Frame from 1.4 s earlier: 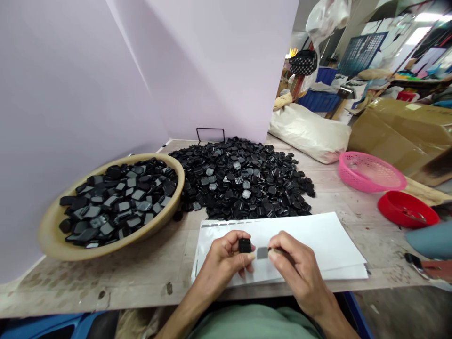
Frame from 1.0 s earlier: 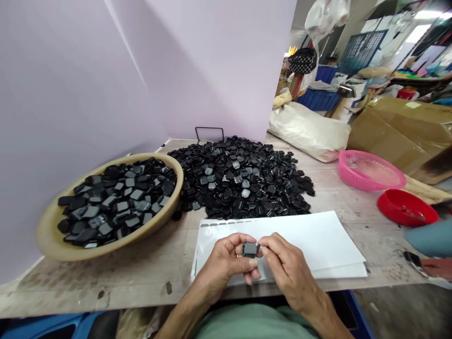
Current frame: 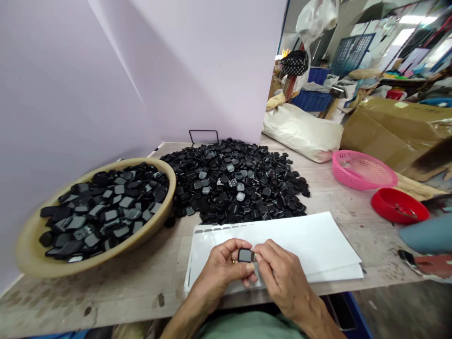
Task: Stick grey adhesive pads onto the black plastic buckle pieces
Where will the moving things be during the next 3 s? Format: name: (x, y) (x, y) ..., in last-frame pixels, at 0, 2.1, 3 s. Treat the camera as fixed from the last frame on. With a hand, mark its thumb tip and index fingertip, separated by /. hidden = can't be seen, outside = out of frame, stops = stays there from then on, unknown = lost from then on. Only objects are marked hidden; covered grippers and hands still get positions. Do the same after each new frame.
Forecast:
white backing sheet: (290, 239) (290, 239) (286, 258)
thin metal blade tool: (256, 257) (352, 245) (350, 235)
right hand: (262, 258)/(252, 258) (344, 243)/(348, 236) (345, 234)/(338, 228)

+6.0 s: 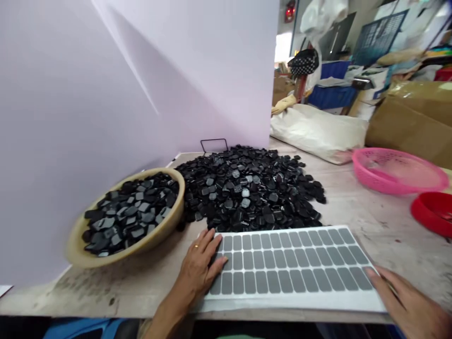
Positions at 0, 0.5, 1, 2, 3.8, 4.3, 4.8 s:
sheet of grey adhesive pads: (282, 266) (269, 272) (259, 267) (248, 257) stops
thin metal blade tool: hidden hidden (373, 300) hidden (365, 277) (340, 284) (312, 291)
black plastic buckle piece: hidden hidden hidden hidden hidden (295, 251) (297, 265)
grey adhesive pad: hidden hidden hidden hidden (350, 259) (341, 262) (332, 265)
left hand: (222, 257)/(222, 237) (197, 228)/(190, 219) (223, 219)/(215, 208) (332, 305)/(350, 285) (276, 195)/(278, 198) (311, 247)/(297, 248) (314, 291)/(309, 266)

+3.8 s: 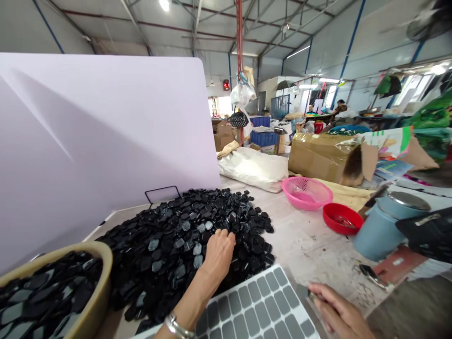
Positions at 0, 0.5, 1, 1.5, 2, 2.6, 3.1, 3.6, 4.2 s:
thin metal blade tool: (316, 307) (299, 329) outside (292, 327) (285, 331) (284, 333) (323, 304) (298, 288) hidden
black plastic buckle piece: hidden (250, 311) (256, 328) (271, 329) (273, 327) (272, 329) hidden hidden hidden
grey adhesive pad: (302, 291) (296, 299) (289, 308) (280, 318) (274, 322) (272, 327) hidden hidden hidden
left hand: (232, 241)/(235, 245) (259, 299)/(253, 304) outside/(269, 322) outside/(278, 315) outside/(280, 315) outside/(280, 318) (262, 294)/(260, 295) (284, 316)/(298, 293) (281, 328)/(299, 302)

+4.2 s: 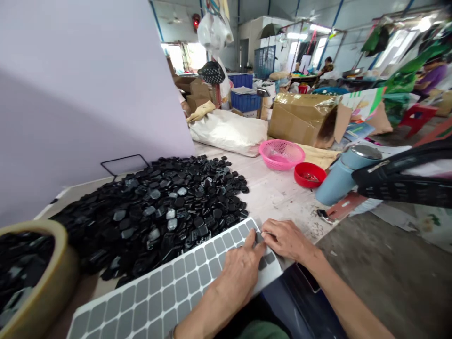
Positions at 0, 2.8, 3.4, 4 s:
black plastic buckle piece: hidden (227, 271) (236, 265) (236, 267)
grey adhesive pad: (258, 237) hidden (238, 262) (237, 265)
left hand: (248, 263)/(264, 244) (240, 283)/(239, 260) (243, 278)/(244, 256) (244, 279)/(245, 258)
right hand: (267, 233)/(265, 237) (239, 286)/(227, 268) (254, 266)/(243, 262) (253, 270)/(240, 265)

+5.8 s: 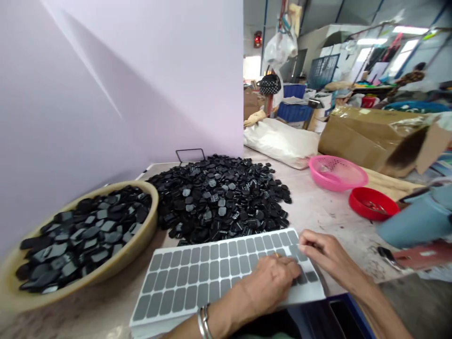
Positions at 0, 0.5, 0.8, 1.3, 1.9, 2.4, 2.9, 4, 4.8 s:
thin metal blade tool: hidden (336, 271) (331, 275) hidden hidden (286, 270) hidden hidden (331, 268)
grey adhesive pad: (297, 250) (320, 254) (313, 253) (301, 264) (283, 280) (275, 264) (274, 266) hidden hidden
left hand: (288, 279)/(301, 285) (142, 204)/(140, 191) (207, 223)/(212, 223) (263, 255)/(267, 257) (279, 277)/(276, 258) (288, 282)/(282, 261) (290, 284)/(283, 263) (282, 278)/(288, 287) (224, 215)/(226, 211)
right hand: (302, 244)/(307, 255) (326, 257)/(323, 253) (321, 256)/(317, 252) (271, 280)/(261, 261) (293, 284)/(278, 264) (293, 273)/(281, 263) (291, 278)/(277, 266) (294, 249)/(293, 255) (322, 251)/(319, 255)

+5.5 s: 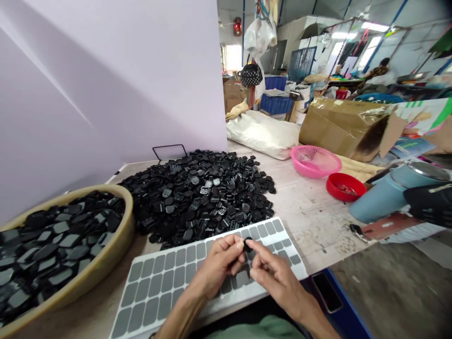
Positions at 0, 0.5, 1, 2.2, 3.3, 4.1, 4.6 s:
thin metal blade tool: (287, 262) (267, 271) (271, 261) hidden hidden (314, 258) (298, 254)
black plastic buckle piece: (247, 245) (255, 255) (261, 258) (262, 262) hidden hidden hidden
grey adhesive pad: (269, 250) (265, 253) (262, 255) (262, 258) hidden hidden hidden
grey adhesive pad: hidden hidden hidden hidden hidden (302, 246) (288, 250)
left hand: (243, 240)/(245, 250) (260, 266)/(259, 249) (265, 268)/(264, 250) (269, 262)/(266, 255) unknown
right hand: (254, 272)/(244, 243) (271, 273)/(258, 251) (279, 261)/(268, 253) (277, 267)/(268, 268) (293, 250)/(296, 258) (309, 249)/(306, 245) (297, 251)/(293, 252)

